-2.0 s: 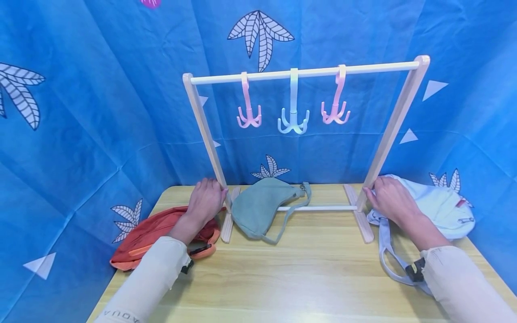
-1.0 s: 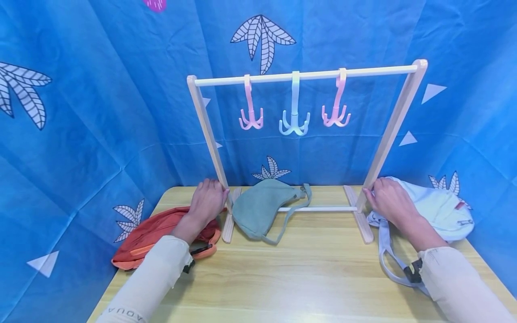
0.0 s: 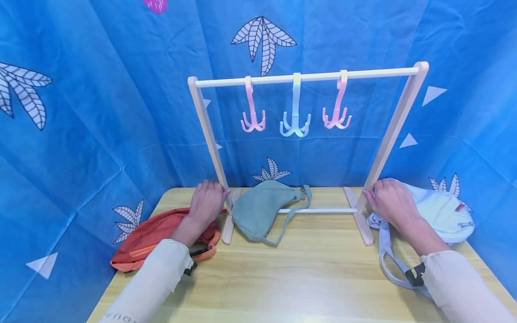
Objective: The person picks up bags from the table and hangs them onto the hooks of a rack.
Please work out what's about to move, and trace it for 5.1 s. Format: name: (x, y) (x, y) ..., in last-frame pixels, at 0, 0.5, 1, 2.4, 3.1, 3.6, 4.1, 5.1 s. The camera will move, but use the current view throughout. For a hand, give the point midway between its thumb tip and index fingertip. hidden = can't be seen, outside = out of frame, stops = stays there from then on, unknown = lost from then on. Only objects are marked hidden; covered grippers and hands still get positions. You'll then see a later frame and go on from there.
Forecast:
left hand: (219, 193) (220, 193) (223, 193) (254, 202) (265, 210) (272, 213) (277, 216) (283, 223)
right hand: (369, 193) (370, 196) (363, 196) (328, 198) (314, 203) (307, 206) (303, 205) (300, 207)

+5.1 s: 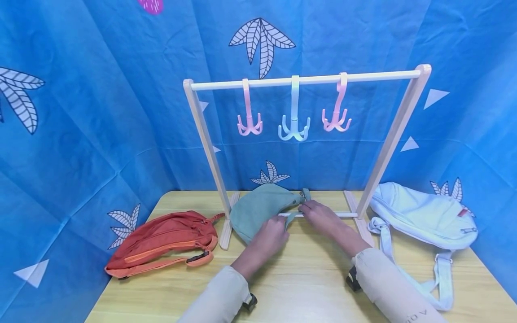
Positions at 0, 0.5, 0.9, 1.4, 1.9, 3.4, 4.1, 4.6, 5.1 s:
left hand: (282, 228) (283, 225) (283, 221) (283, 216) (281, 215) (273, 212) (263, 196) (263, 190) (259, 184)
right hand: (300, 212) (300, 212) (298, 209) (296, 207) (297, 206) (303, 224) (300, 209) (292, 203) (287, 193)

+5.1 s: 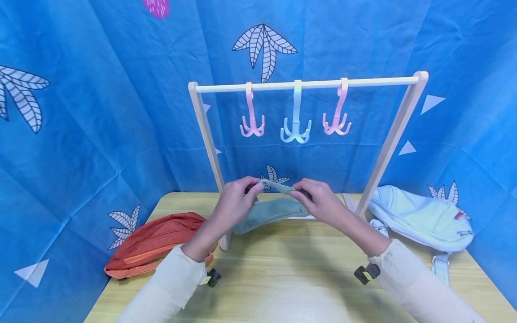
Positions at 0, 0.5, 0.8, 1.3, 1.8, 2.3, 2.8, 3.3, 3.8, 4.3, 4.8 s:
green shoulder bag: (269, 213) (270, 211) (270, 209) (269, 207) (269, 211) (267, 223) (262, 214) (259, 208) (257, 206) (258, 198) (257, 198)
left hand: (260, 185) (257, 177) (257, 173) (254, 166) (251, 157) (247, 151) (241, 144) (235, 137) (230, 128) (228, 121) (228, 120)
right hand: (287, 194) (286, 179) (285, 172) (281, 164) (279, 155) (280, 149) (278, 143) (276, 135) (275, 126) (273, 121) (273, 119)

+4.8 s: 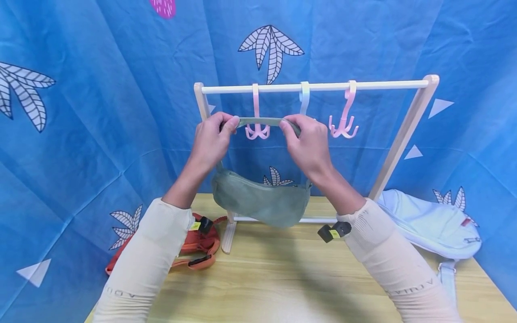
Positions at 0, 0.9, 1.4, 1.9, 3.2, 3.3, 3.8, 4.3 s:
green shoulder bag: (262, 201) (262, 203) (261, 206) (260, 211) (258, 217) stops
left hand: (233, 121) (234, 127) (234, 134) (235, 140) (232, 161) (231, 162) (228, 167) (224, 171)
right hand: (279, 121) (278, 125) (277, 132) (274, 141) (274, 167) (276, 167) (282, 174) (283, 177)

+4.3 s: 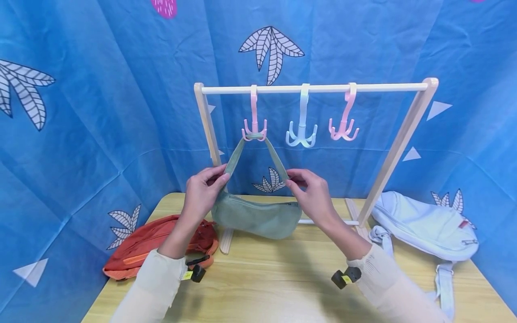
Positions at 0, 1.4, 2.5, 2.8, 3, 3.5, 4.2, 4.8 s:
left hand: (224, 171) (218, 183) (214, 207) (211, 215) (208, 221) (201, 235) (190, 252) (184, 264)
right hand: (283, 178) (285, 187) (265, 208) (255, 217) (249, 222) (242, 231) (233, 239) (226, 245)

